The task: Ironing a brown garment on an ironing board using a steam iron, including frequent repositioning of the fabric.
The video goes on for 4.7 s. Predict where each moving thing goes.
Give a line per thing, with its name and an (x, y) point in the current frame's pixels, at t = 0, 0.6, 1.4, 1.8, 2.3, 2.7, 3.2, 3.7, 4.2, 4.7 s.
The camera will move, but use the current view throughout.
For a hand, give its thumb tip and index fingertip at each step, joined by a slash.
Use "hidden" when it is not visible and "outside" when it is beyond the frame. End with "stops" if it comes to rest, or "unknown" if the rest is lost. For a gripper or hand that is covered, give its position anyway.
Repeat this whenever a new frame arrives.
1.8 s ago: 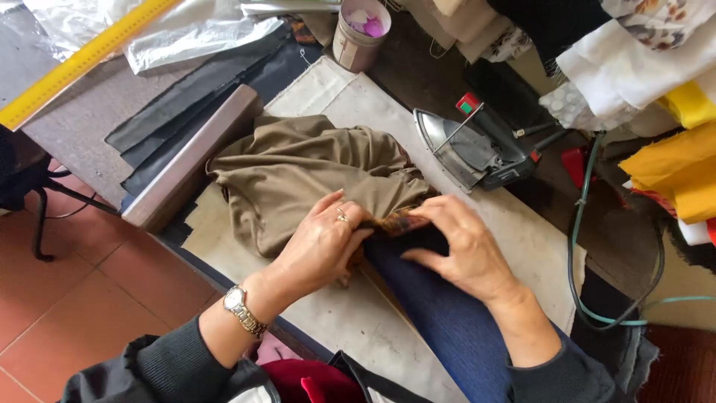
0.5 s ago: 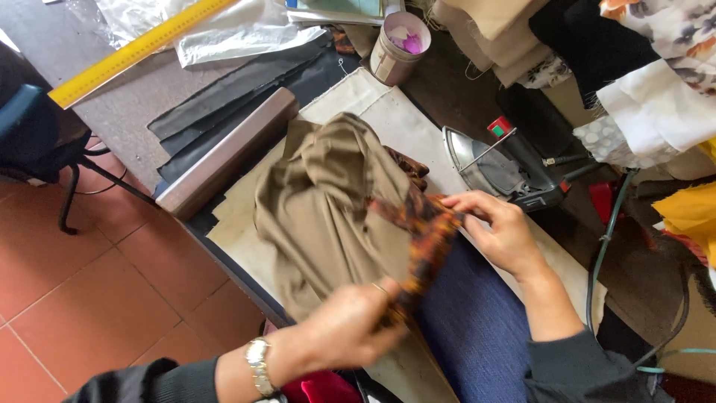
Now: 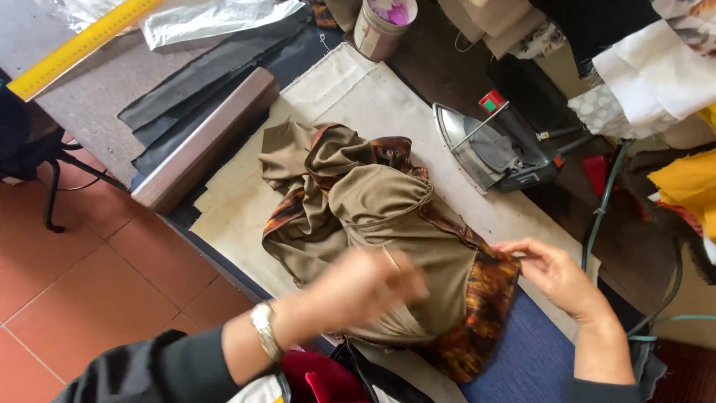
left hand: (420, 293)/(421, 292) (365, 192)/(359, 193) (351, 182)/(345, 181) (353, 176)/(353, 170) (357, 178)/(350, 176) (347, 210)/(335, 197) (390, 282)/(371, 281) (382, 308)/(372, 309) (353, 246)/(349, 216) (330, 229)/(333, 212)
right hand: (514, 263)/(501, 256) (414, 334)/(418, 294) (537, 237)/(517, 238) (438, 179)/(425, 187) (432, 172)/(434, 176) (452, 180)/(450, 176) (494, 253)/(488, 241) (497, 255)/(483, 248) (429, 215)/(444, 167) (395, 239)/(422, 175)

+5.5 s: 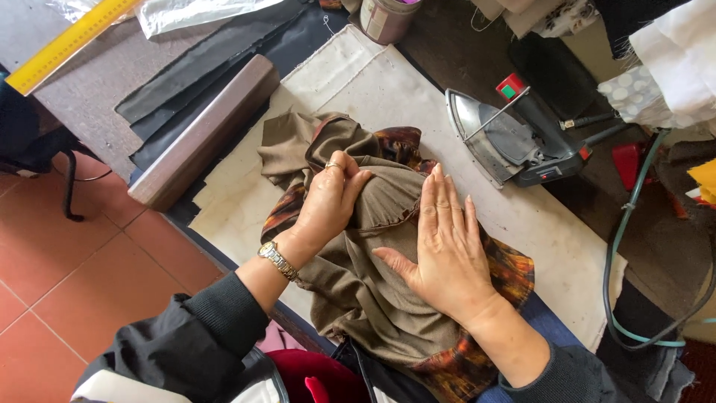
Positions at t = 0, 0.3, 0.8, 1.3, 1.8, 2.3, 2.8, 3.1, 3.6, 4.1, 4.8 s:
brown garment with patterned trim: (378, 246) (375, 246) (375, 235) (377, 245) (377, 244) (385, 247) (376, 245) (377, 243) (378, 247) (377, 250) (380, 264)
left hand: (366, 172)/(351, 179) (380, 185)/(376, 177) (396, 160)/(379, 170) (400, 160)/(377, 173) (419, 161)/(376, 168) (366, 143)/(345, 170) (394, 154)/(360, 176) (389, 158)/(358, 182) (386, 161)/(352, 184) (379, 161)/(350, 185) (395, 226)/(389, 221)
right hand: (376, 252)/(429, 178) (375, 254)/(429, 178) (373, 253)/(426, 174) (375, 256)/(427, 178) (374, 256)/(440, 179) (429, 234)/(493, 163) (379, 246)/(430, 178) (379, 251)/(430, 179) (379, 251)/(430, 180) (373, 253)/(428, 178) (423, 228)/(462, 165)

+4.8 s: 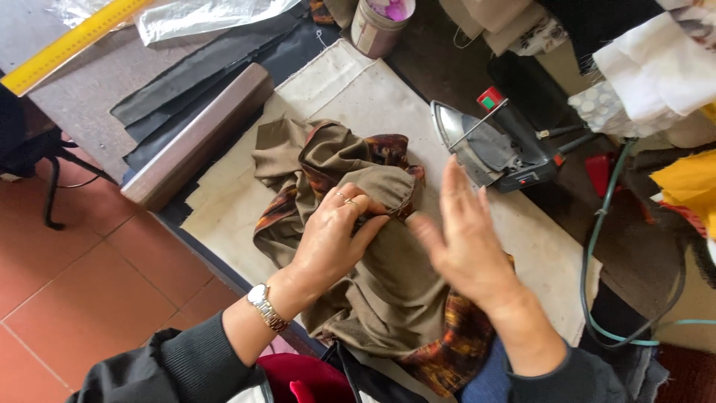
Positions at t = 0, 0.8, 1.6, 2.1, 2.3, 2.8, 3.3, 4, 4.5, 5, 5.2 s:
brown garment with patterned trim: (371, 255) (374, 251) (378, 246) (378, 243) (377, 240) (374, 232) (375, 229) (376, 214) (368, 218) (366, 234) (365, 237)
steam iron with red button: (492, 146) (492, 146) (492, 146) (492, 146) (492, 146) (492, 146) (492, 146) (493, 139) (508, 152) (513, 215) (469, 215)
left hand: (386, 218)/(381, 214) (368, 247)/(352, 229) (376, 253)/(402, 238) (394, 251)/(399, 229) (402, 249)/(398, 222) (411, 215)/(417, 176) (405, 221)/(397, 166) (409, 224)/(398, 168) (362, 178)/(373, 146) (355, 180)/(357, 180) (355, 180)/(359, 180)
right hand: (412, 218)/(448, 161) (374, 270)/(418, 180) (381, 265)/(419, 181) (381, 261)/(418, 178) (384, 256)/(416, 177) (402, 230)/(431, 162) (396, 236)/(422, 171) (498, 109)/(502, 117) (505, 111)/(519, 139) (554, 261)/(590, 227) (496, 253)/(530, 223)

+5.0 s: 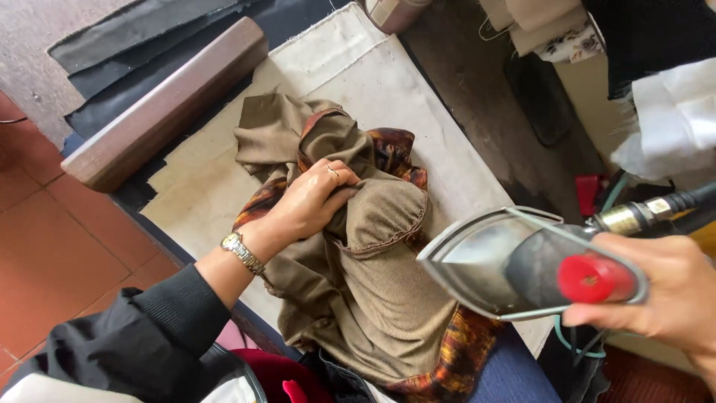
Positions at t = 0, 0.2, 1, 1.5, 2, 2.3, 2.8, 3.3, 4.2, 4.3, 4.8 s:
brown garment with patterned trim: (360, 252) (359, 254) (364, 263) (364, 263) (364, 263) (370, 263) (373, 262) (385, 278) (393, 271) (393, 271) (376, 262)
steam iron with red button: (531, 266) (485, 259) (446, 247) (517, 195) (497, 173) (500, 159) stops
left hand: (355, 188)/(357, 187) (354, 187)/(358, 186) (206, 196)/(216, 188) (135, 228)/(147, 221) (223, 248)/(232, 233) (332, 385)/(336, 332) (346, 384)/(359, 376) (360, 197)/(352, 198) (402, 190)/(391, 172) (393, 238)/(387, 210) (331, 232)/(343, 204)
right hand: (566, 322)/(608, 291) (507, 306)/(545, 275) (462, 293)/(491, 248) (506, 151)/(541, 181) (498, 129)/(510, 152) (499, 267)/(495, 247) (500, 275)/(505, 274) (508, 271)/(503, 264) (482, 277)/(470, 262) (474, 253)/(469, 226) (446, 240)/(437, 205)

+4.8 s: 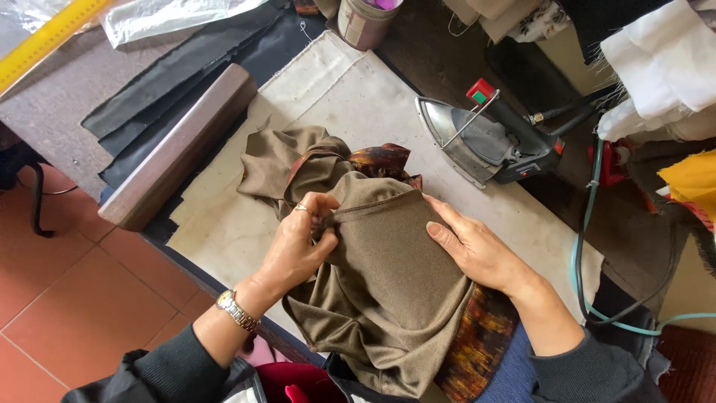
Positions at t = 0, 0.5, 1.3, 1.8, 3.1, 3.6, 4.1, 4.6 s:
brown garment with patterned trim: (375, 257) (376, 250) (373, 244) (380, 250) (380, 250) (380, 250) (378, 255) (405, 279)
steam iron with red button: (483, 140) (483, 140) (486, 145) (440, 212) (483, 151) (474, 132) stops
left hand: (328, 235)/(335, 208) (326, 234)/(349, 191) (317, 213)/(321, 184) (166, 188)/(183, 169) (181, 133)/(173, 130) (219, 211)/(233, 205) (325, 331)/(341, 322) outside
right hand: (430, 224)/(423, 195) (503, 150)/(503, 112) (472, 114)/(504, 131) (441, 232)/(475, 208) (462, 105)/(490, 140) (498, 159)/(496, 141) (482, 298)/(488, 282) (523, 232)/(524, 229)

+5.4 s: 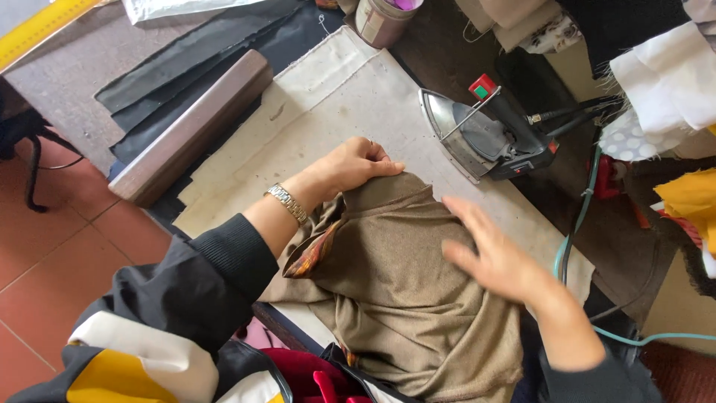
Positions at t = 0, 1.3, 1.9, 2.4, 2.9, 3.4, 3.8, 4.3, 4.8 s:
brown garment with patterned trim: (403, 282) (401, 274) (406, 288) (398, 275) (397, 259) (395, 246) (385, 258) stops
steam iron with red button: (483, 134) (483, 134) (483, 134) (483, 134) (485, 131) (487, 137) (488, 175) (388, 217) (496, 161)
left hand: (405, 169)/(391, 173) (443, 349)/(453, 343) (419, 187)/(408, 169) (387, 162)/(372, 169) (283, 234)/(284, 228) (301, 255)/(301, 241) (257, 217)/(257, 220) (254, 215)/(249, 226) (260, 214)/(251, 224)
right hand: (440, 246)/(444, 200) (506, 245)/(515, 256) (441, 231)/(451, 185) (424, 244)/(432, 185) (499, 119)/(517, 109) (476, 100)/(502, 128) (517, 175)/(519, 153) (381, 243)/(419, 206) (485, 125)/(513, 152)

